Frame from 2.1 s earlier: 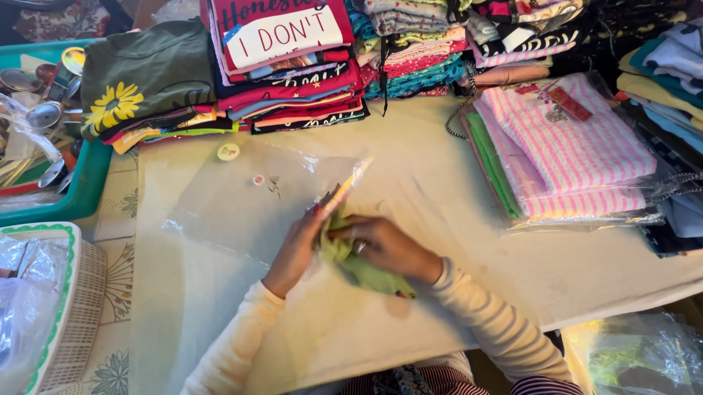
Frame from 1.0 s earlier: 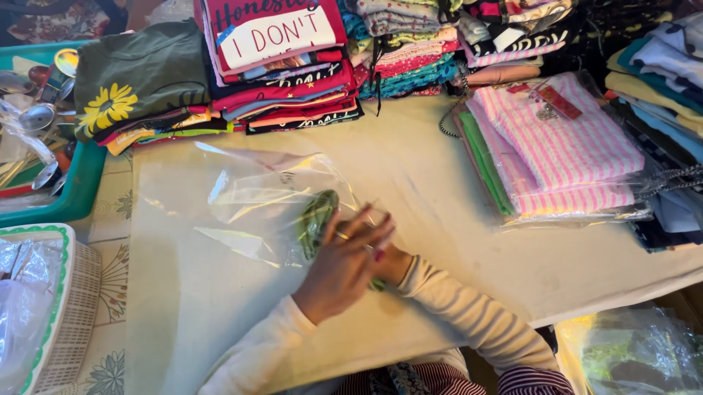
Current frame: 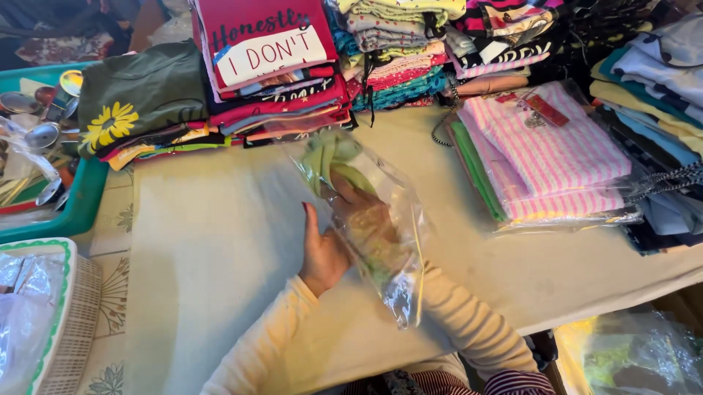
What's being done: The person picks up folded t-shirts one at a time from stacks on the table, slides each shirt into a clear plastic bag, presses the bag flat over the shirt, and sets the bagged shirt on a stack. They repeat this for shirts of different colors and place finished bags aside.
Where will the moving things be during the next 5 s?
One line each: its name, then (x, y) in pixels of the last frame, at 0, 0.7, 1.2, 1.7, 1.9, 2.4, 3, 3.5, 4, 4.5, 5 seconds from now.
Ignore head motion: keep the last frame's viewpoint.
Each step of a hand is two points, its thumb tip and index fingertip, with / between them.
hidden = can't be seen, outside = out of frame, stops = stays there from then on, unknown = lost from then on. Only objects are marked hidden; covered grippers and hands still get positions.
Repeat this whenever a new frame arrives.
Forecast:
light green "Just Do Nothing" t-shirt: (349, 197) (336, 215) (346, 204) (338, 219) (332, 208) (334, 200) (330, 202) (330, 211) (329, 207) (315, 216) (318, 209)
clear plastic bag with round stickers: (357, 214) (345, 218) (352, 204) (340, 218) (342, 211) (342, 204) (337, 212) (338, 219) (338, 218) (322, 231) (324, 219)
left hand: (306, 205)/(363, 197) (316, 200)/(331, 198) (313, 205)/(307, 195) (294, 212)/(279, 190) (284, 209)/(267, 189) (285, 212)/(267, 191) (267, 192)/(266, 193) (280, 205)/(257, 190) (277, 198)/(259, 192) (279, 212)/(249, 190) (282, 210)/(250, 187)
right hand: (334, 216)/(324, 190) (329, 226)/(319, 202) (379, 195)/(365, 172) (357, 217)/(326, 189) (374, 212)/(348, 187) (355, 233)/(343, 220) (306, 238)/(291, 219) (318, 248)/(316, 212) (352, 278)/(343, 243) (356, 274)/(338, 253) (398, 242)/(390, 227)

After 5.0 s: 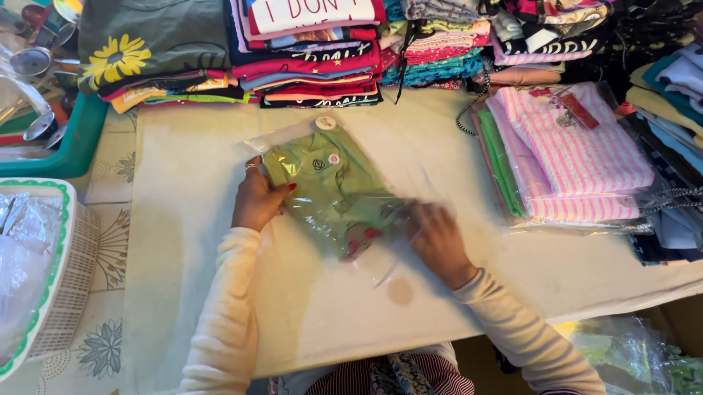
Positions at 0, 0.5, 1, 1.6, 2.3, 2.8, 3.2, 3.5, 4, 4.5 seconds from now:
light green "Just Do Nothing" t-shirt: (330, 189) (338, 187) (322, 196) (326, 192) (316, 187) (319, 190) (314, 186) (312, 183) stops
clear plastic bag with round stickers: (335, 200) (347, 201) (333, 207) (336, 202) (327, 201) (329, 202) (325, 201) (325, 200) (320, 193) (321, 195)
left hand: (291, 186)/(257, 157) (311, 166)/(257, 132) (386, 284)/(415, 236) (396, 273)/(417, 231) (412, 282)/(432, 245) (412, 278)/(435, 237) (415, 280)/(437, 238) (419, 282)/(447, 247) (393, 269)/(413, 224) (414, 268)/(413, 215)
right hand: (410, 232)/(404, 215) (351, 268)/(341, 226) (366, 251)/(362, 213) (330, 194)/(334, 156) (293, 174)/(320, 127) (289, 191)/(282, 148) (275, 194)/(257, 158) (269, 186)/(245, 150) (299, 174)/(323, 128) (293, 167)/(317, 122)

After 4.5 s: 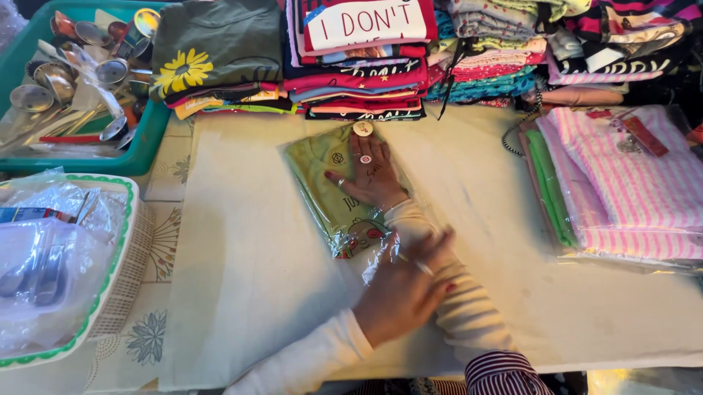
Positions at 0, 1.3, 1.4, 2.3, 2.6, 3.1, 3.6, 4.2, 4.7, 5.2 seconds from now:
light green "Just Do Nothing" t-shirt: (346, 189) (351, 190) (350, 188) (349, 190) (352, 189) (341, 195) (337, 190) (347, 202) (339, 200) (403, 223)
clear plastic bag with round stickers: (355, 205) (364, 209) (363, 208) (362, 211) (365, 210) (357, 215) (355, 210) (358, 222) (357, 219) (430, 171)
left hand: (445, 286)/(447, 231) (290, 163)/(263, 148) (288, 155)/(259, 146) (286, 159)/(254, 147) (287, 151)/(265, 145) (289, 163)/(258, 145) (289, 163)/(259, 145) (310, 178)/(278, 140) (335, 282)/(351, 262) (327, 144)/(340, 138)
right hand: (329, 177)/(355, 134) (337, 157)/(348, 124) (334, 161)/(344, 126) (321, 177)/(347, 130) (325, 176)/(347, 133) (318, 194)/(332, 148) (345, 212)/(347, 171) (423, 357)/(402, 328) (408, 228)/(400, 218) (571, 182)/(564, 167)

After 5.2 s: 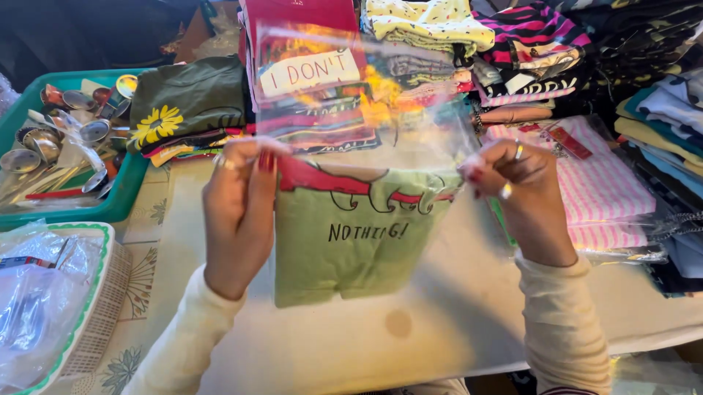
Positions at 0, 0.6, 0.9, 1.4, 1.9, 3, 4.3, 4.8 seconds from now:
light green "Just Do Nothing" t-shirt: (354, 230) (371, 264) (380, 260) (372, 263) (380, 279) (568, 158) (577, 162) (577, 162)
clear plastic bag with round stickers: (357, 181) (370, 254) (379, 252) (371, 265) (381, 278) (569, 160) (578, 165) (578, 165)
left hand: (272, 167)/(283, 161) (318, 190)/(318, 188) (314, 199)/(319, 191) (305, 196)/(318, 199) (351, 211)/(362, 181) (527, 212)/(539, 202) (347, 176)/(335, 147) (329, 104)/(313, 69)
right hand: (477, 181)/(471, 169) (391, 182)/(392, 185) (404, 180)/(396, 177) (411, 181)/(400, 185) (432, 229)/(413, 193) (644, 213)/(623, 196) (524, 263)/(527, 221) (542, 328)/(527, 311)

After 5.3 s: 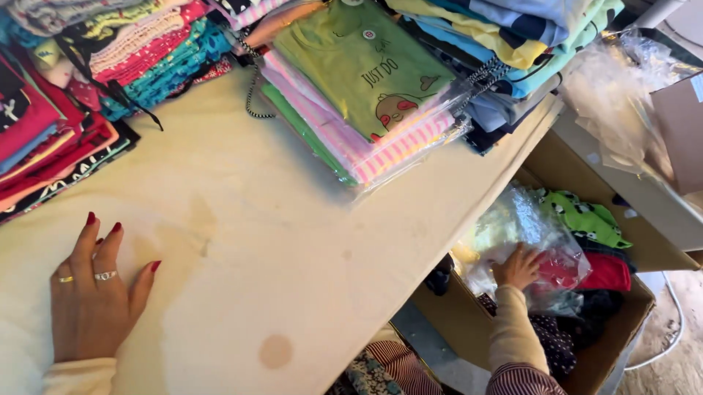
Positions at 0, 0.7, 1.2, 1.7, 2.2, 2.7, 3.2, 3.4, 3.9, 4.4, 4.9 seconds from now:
plain clear plastic bag: (522, 236) (569, 244) (515, 226) (543, 150) (134, 319) (181, 302) (152, 346) (144, 333) (102, 351) (116, 356) (106, 352)
left hand: (156, 267)/(119, 231) (166, 272)/(129, 237) (157, 276)/(116, 241) (179, 285)/(137, 244) (24, 344)/(42, 301) (37, 325)/(48, 321) (241, 305)/(206, 248) (216, 284)/(169, 241) (186, 289)/(171, 248) (222, 278)/(171, 248) (171, 271)/(165, 245)
right hand: (482, 261)/(526, 239) (555, 198)/(577, 192) (502, 245)/(502, 243) (506, 205)/(529, 216) (209, 274)/(201, 237) (270, 203)/(259, 203) (235, 224)/(226, 213) (252, 215)/(236, 195) (217, 246)/(190, 220) (222, 246)/(219, 230) (225, 224)/(221, 209)

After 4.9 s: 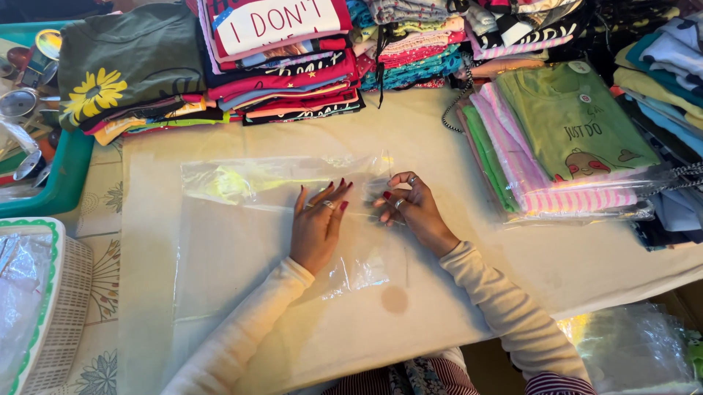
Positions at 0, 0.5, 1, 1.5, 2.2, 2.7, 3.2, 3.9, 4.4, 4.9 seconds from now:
plain clear plastic bag: (288, 236) (278, 169) (259, 267) (263, 257) (252, 258) (234, 274) stops
olive sunflower t-shirt: (132, 65) (132, 65) (132, 65) (132, 65) (124, 90) (331, 235) (347, 239) (346, 231) stops
left hand: (345, 208)/(351, 188) (404, 272)/(424, 251) (368, 214)/(365, 189) (375, 226)/(366, 195) (353, 223)/(353, 194) (240, 173)/(301, 169) (268, 178)/(296, 176) (282, 210)/(270, 227) (268, 217)/(273, 215) (273, 225)/(277, 209)
right hand: (391, 197)/(392, 185) (428, 188)/(423, 173) (367, 267)/(347, 259) (197, 107)/(198, 103) (202, 107)/(172, 88) (414, 241)/(385, 225) (330, 261)/(344, 235) (313, 239)/(315, 232) (312, 245)/(313, 236) (295, 299)/(289, 270)

